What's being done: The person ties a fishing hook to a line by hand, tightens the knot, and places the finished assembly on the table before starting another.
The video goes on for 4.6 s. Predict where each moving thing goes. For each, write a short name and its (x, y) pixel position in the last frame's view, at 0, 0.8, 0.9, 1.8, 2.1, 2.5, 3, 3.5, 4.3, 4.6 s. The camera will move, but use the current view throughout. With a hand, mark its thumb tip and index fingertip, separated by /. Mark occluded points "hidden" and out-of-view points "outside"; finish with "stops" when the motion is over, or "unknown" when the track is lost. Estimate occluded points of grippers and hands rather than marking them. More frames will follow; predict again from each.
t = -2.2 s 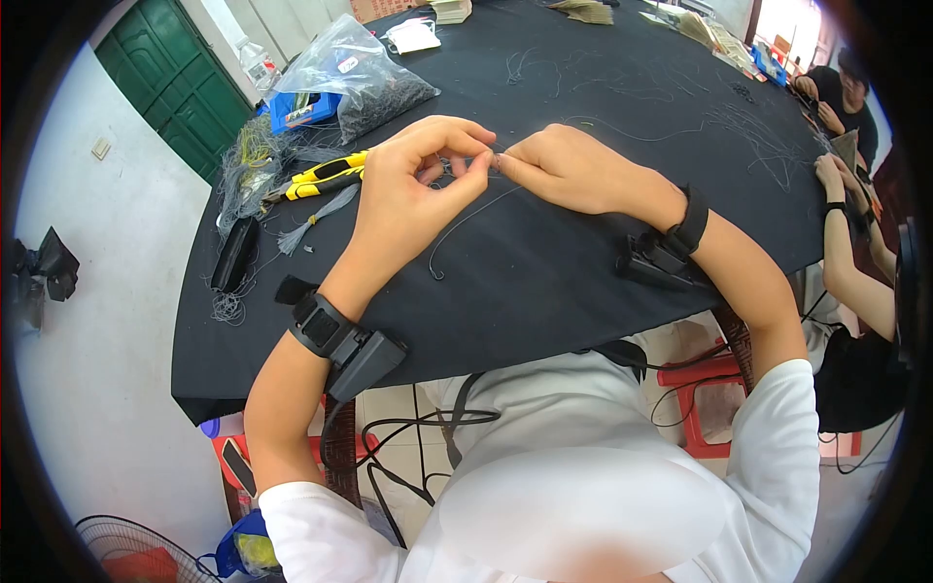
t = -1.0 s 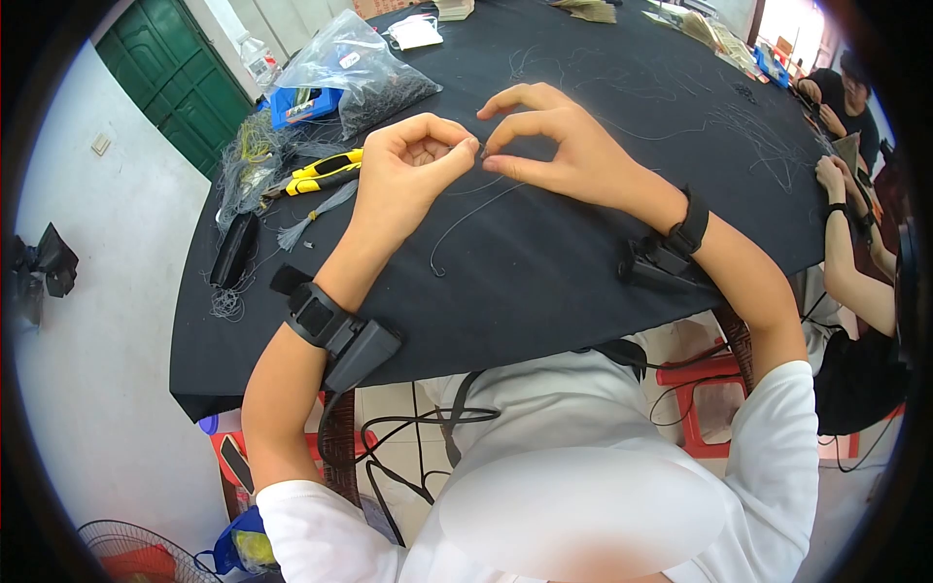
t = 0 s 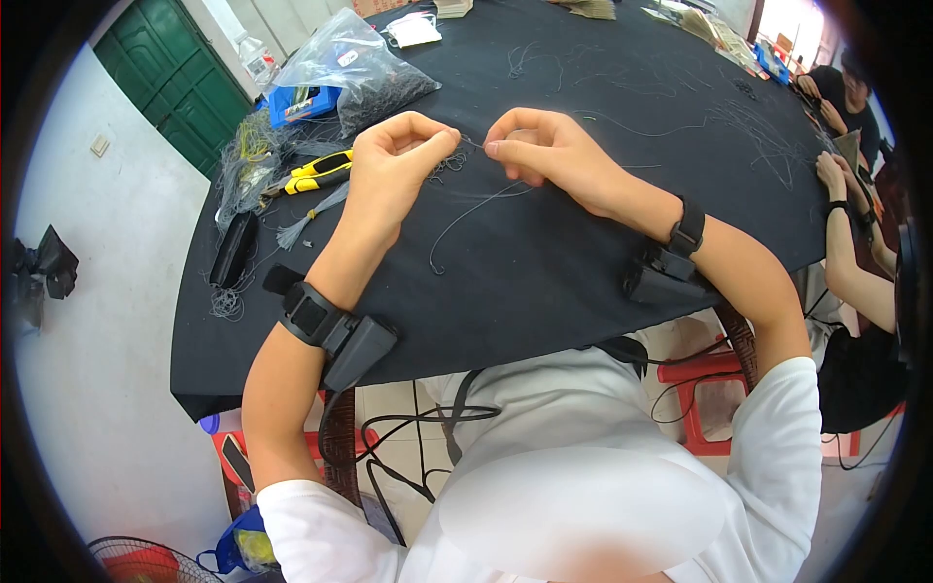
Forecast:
small dark fishing hook: (464, 140) (474, 141) (476, 140) (482, 140) (484, 141) (484, 141) (478, 137) (481, 139) stops
thin gray fishing line: (474, 144) (483, 132) (486, 130) (479, 141) stops
left hand: (454, 135)/(455, 138) (463, 137)/(463, 135) (468, 136)/(465, 136) (469, 143)/(466, 140) (471, 144)/(467, 137) (472, 143)/(466, 138) (467, 138)/(462, 134) (467, 140)/(462, 136) stops
right hand: (490, 151)/(488, 153) (505, 127)/(504, 126) (507, 123)/(506, 122) (495, 155)/(490, 146) (496, 155)/(496, 150) (495, 153)/(494, 145) (499, 156)/(499, 145) (502, 150)/(501, 138) (500, 141)/(494, 132) (496, 144)/(491, 138)

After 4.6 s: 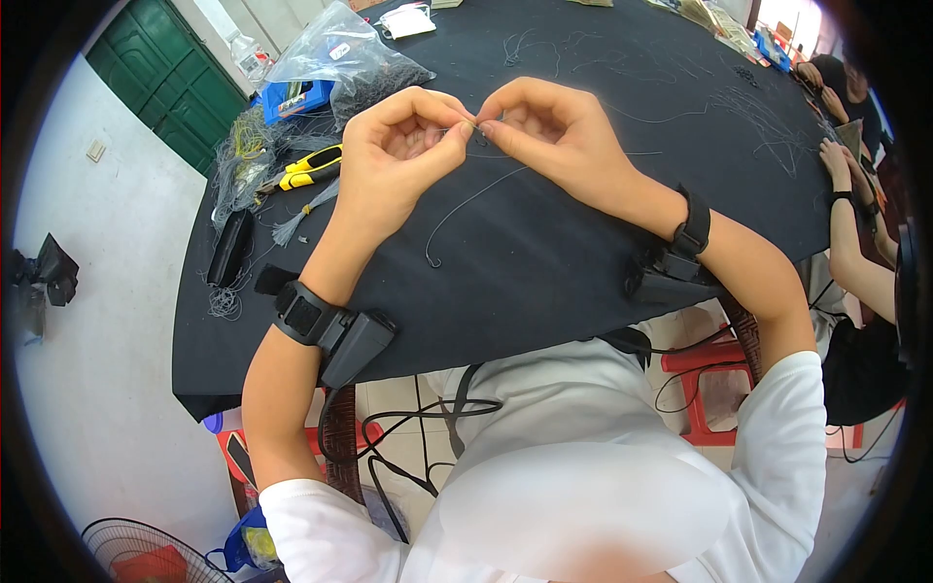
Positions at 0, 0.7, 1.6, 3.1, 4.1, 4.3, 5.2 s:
small dark fishing hook: (480, 128) (481, 136) (468, 127) (483, 122) (506, 139) (503, 131) (512, 144)
thin gray fishing line: (477, 124) (479, 145) (467, 143) (486, 136) (498, 117) stops
left hand: (466, 133)/(466, 125) (463, 128)/(466, 118) (460, 121)/(460, 121) (464, 119)/(467, 110) (493, 144)/(493, 135) (490, 137)/(490, 128) (498, 145)/(495, 141)
right hand: (491, 131)/(486, 125) (481, 153)/(483, 156) (483, 165)/(488, 157) (488, 155)/(498, 157) (502, 101)/(499, 96) (502, 115)/(502, 116) (501, 107)/(504, 103)

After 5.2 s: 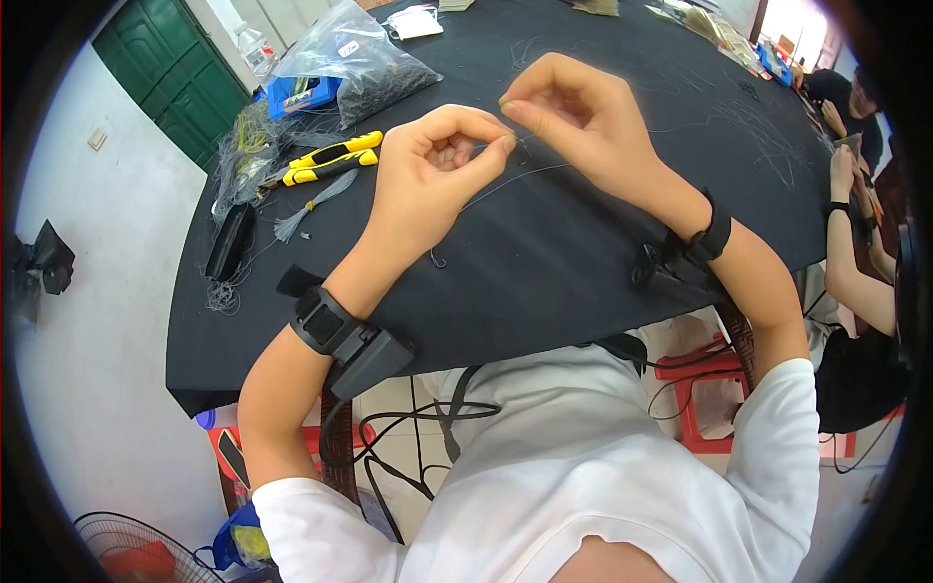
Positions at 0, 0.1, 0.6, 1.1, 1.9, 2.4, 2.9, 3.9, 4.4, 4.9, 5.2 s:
small dark fishing hook: (522, 147) (524, 145) (489, 117) (514, 141) (484, 117) (524, 148) (506, 144) (521, 151) (511, 131) (499, 130) (471, 107)
thin gray fishing line: (510, 124) (512, 121) (491, 132) (508, 122) (484, 133) (513, 128) (503, 147) (509, 133) (507, 137) (484, 164) (472, 144)
left hand: (509, 147)/(505, 143) (508, 148)/(508, 141) (474, 121)/(477, 112) (502, 141)/(501, 136) (472, 118)/(473, 115) (509, 151)/(508, 147) (498, 138)/(501, 132) (507, 155)/(506, 151) (495, 135)/(498, 127) (480, 121)/(481, 117) (451, 100)/(454, 98)
right hand: (514, 110)/(516, 107) (516, 107)/(516, 104) (498, 152)/(506, 153) (515, 113)/(518, 107) (499, 156)/(506, 151) (519, 112)/(518, 103) (500, 148)/(505, 156) (518, 123)/(513, 113) (508, 129)/(504, 136) (491, 156)/(492, 164) (485, 174)/(484, 178)

